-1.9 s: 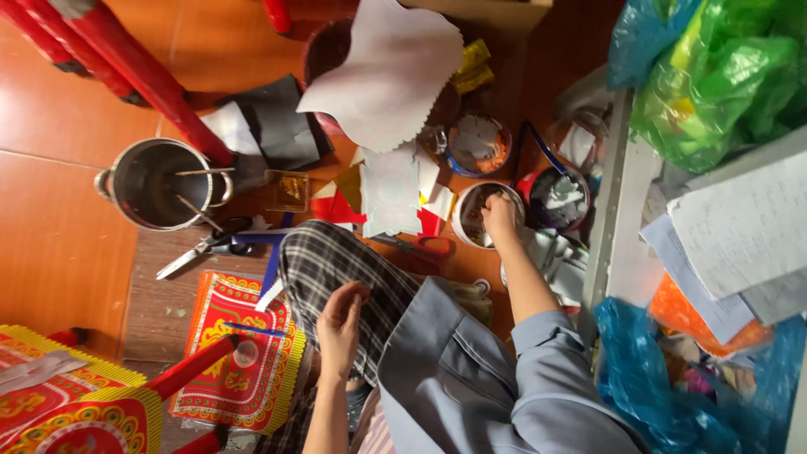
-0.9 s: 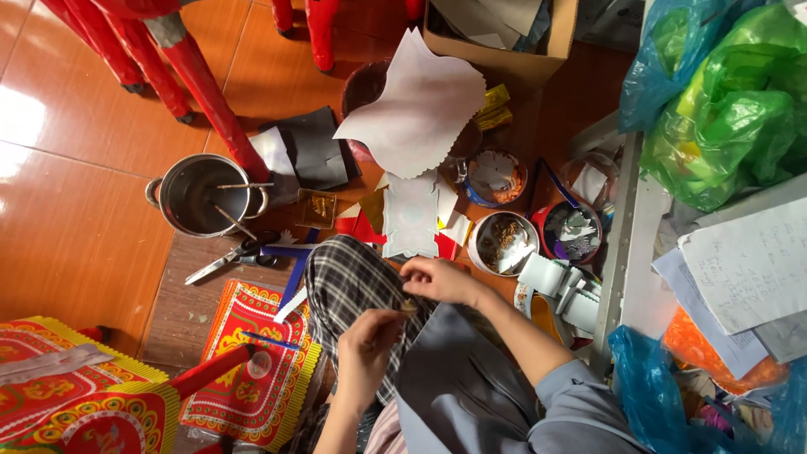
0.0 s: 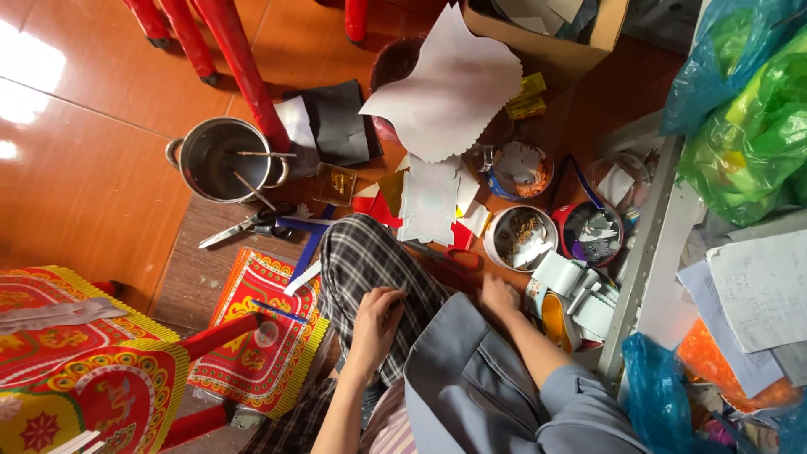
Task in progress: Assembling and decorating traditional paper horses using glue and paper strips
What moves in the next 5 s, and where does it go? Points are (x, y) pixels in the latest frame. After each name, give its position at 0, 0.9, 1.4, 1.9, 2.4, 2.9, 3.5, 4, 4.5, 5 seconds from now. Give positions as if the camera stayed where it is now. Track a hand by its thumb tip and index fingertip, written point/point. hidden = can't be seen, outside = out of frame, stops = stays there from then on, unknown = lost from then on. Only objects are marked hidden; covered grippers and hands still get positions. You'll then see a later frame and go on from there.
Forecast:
curled white paper strips: (575, 289) (575, 289) (575, 289) (575, 289) (575, 289) (575, 289) (570, 283) (583, 301) (586, 289) (599, 307)
left hand: (400, 305)/(406, 296) (398, 311)/(402, 300) (396, 325)/(399, 318) (367, 334)/(365, 315) (434, 361)/(443, 353) outside/(513, 419) (450, 302)/(448, 288) stops
right hand: (478, 288)/(488, 282) (503, 286)/(502, 273) (464, 279)/(454, 256) (385, 295)/(383, 293) (461, 273)/(461, 273) (472, 282)/(472, 282) (559, 283)/(576, 267) (574, 309)/(586, 301) (582, 295)/(592, 271) (561, 287)/(588, 270)

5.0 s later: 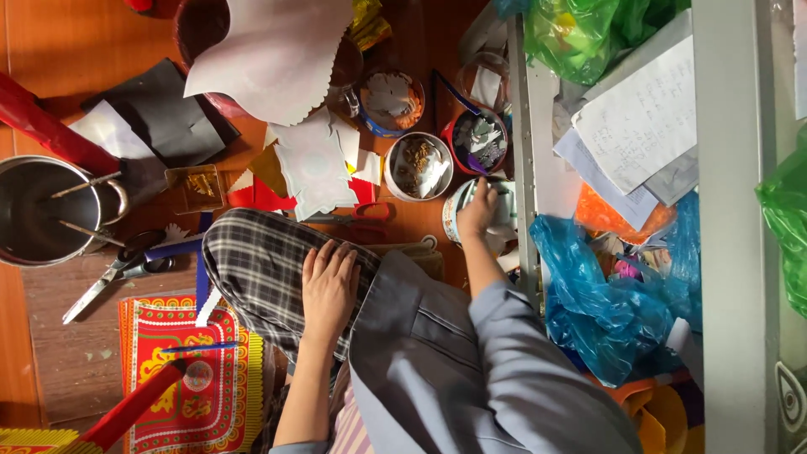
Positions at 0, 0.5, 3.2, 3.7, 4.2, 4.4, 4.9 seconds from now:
bundle of red paper strips: hidden hidden hidden hidden hidden (391, 223) (259, 150)
curled white paper strips: (498, 208) (488, 197) hidden hidden (467, 176) stops
left hand: (360, 265)/(354, 252) (361, 267)/(357, 251) (351, 245)/(356, 231) (359, 260)/(358, 249) (346, 295)/(345, 274) (341, 299)/(332, 277) (332, 298)/(315, 274)
right hand: (466, 204)/(482, 178) (499, 208)/(527, 212) unknown

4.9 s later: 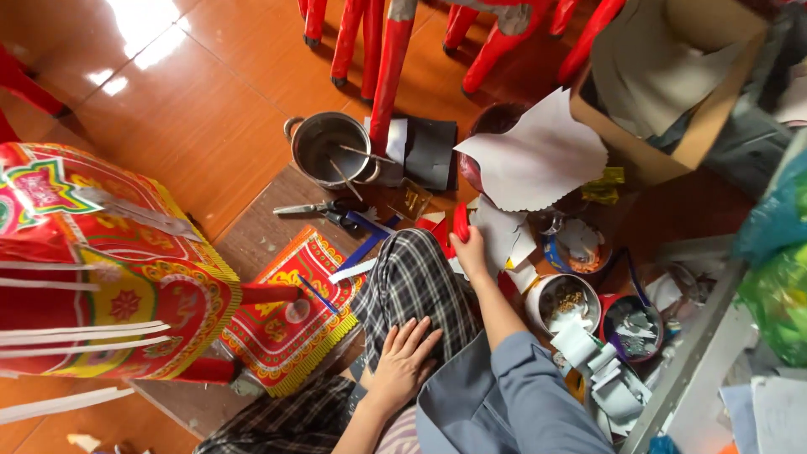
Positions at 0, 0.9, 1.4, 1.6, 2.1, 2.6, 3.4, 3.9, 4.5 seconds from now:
folded red paper strip: hidden hidden hidden hidden (460, 211) (384, 259) (319, 336) (286, 376) (304, 360)
bundle of red paper strips: (460, 221) (439, 221) stops
left hand: (434, 361)/(440, 333) (445, 356)/(449, 326) (446, 355)/(449, 325) (445, 354)/(449, 326) (444, 357)/(448, 327) (376, 329)/(363, 306) (312, 392)/(315, 391) (278, 395)/(279, 392) (310, 357)/(306, 350)
right hand: (453, 235)/(458, 235) (448, 229)/(446, 230) (451, 233)/(447, 233) (451, 233)/(448, 235) (463, 225)/(460, 226) (402, 275)/(400, 286) (298, 413)/(298, 413) (322, 334)/(327, 342) (368, 179)/(354, 182)

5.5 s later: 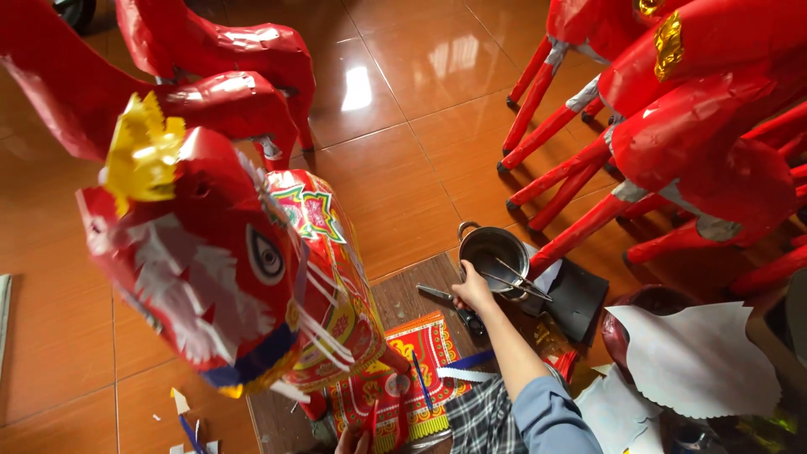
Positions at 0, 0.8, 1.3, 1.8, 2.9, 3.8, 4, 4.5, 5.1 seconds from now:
folded red paper strip: (371, 420) outside outside (408, 423) (402, 431) outside outside (435, 451) (423, 451)
left hand: (370, 425)/(369, 421) outside outside (394, 431)/(402, 412) (387, 437)/(392, 418) outside outside outside outside
right hand: (454, 289)/(461, 263) outside outside outside/(403, 440) (448, 378)/(425, 354) (493, 314)/(501, 294) (548, 336)/(550, 323) (554, 345)/(542, 340) (565, 348)/(551, 327)

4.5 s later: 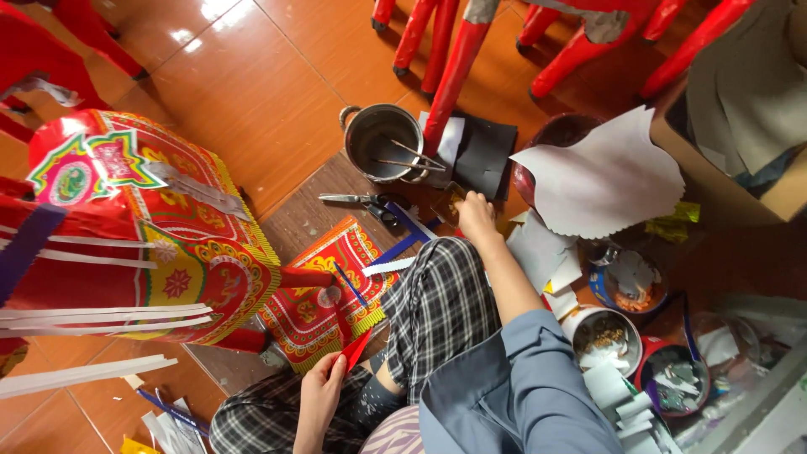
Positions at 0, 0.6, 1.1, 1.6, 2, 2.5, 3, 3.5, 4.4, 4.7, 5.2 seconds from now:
folded red paper strip: (357, 348) (345, 352) (295, 349) (258, 381) (266, 376) (254, 388) (253, 376) (256, 376) (268, 363) (271, 365) (297, 356)
serrated gold and silver foil trim: hidden (456, 201) (371, 263) (275, 350) (279, 360) (251, 340) (246, 330) (250, 343) (256, 314) (253, 322) (292, 302)
left hand: (342, 358)/(350, 361) (333, 362)/(342, 362) (288, 358)/(304, 362) (252, 413)/(258, 395) (274, 397)/(281, 377) (253, 411)/(254, 394) (264, 395)/(262, 374) (271, 379)/(275, 363) (275, 371)/(285, 364) (278, 373)/(287, 367) (294, 371)/(299, 358)
right hand: (466, 212)/(455, 210) (472, 212)/(457, 196) (375, 259)/(376, 255) (273, 361)/(287, 352) (283, 366)/(288, 361) (268, 371)/(254, 331) (258, 380)/(241, 324) (256, 368)/(240, 339) (267, 370)/(263, 306) (263, 381)/(252, 314) (301, 343)/(295, 295)

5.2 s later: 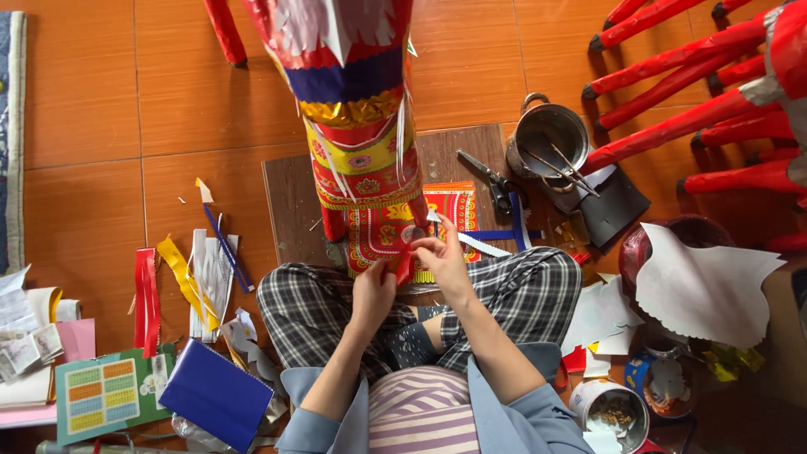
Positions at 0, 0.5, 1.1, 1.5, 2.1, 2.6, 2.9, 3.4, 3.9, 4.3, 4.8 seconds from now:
folded red paper strip: (402, 262) (409, 262) (397, 266) (373, 257) (355, 256) (340, 273) (343, 271) (343, 274) (344, 272) (396, 291) (399, 318)
serrated gold and silver foil trim: (432, 217) (408, 253) (402, 272) hidden hidden hidden hidden hidden hidden hidden hidden
left hand: (390, 272)/(396, 266) (407, 260)/(405, 242) (393, 277)/(393, 271) (379, 273)/(385, 264) (354, 268)/(356, 265) (332, 278)/(333, 275) (333, 278)/(334, 275) (334, 277)/(335, 273) (339, 277)/(339, 268) (398, 292)/(396, 296) (395, 314)/(401, 314)
right hand: (419, 254)/(436, 213) (412, 270)/(409, 252) (412, 255)/(407, 254) (398, 279)/(400, 277) (425, 261)/(419, 253) (415, 257)/(398, 244) (469, 213)/(457, 205) (504, 147)/(517, 135) (538, 180)/(546, 163) (415, 315)/(403, 305) (416, 338)/(418, 332)

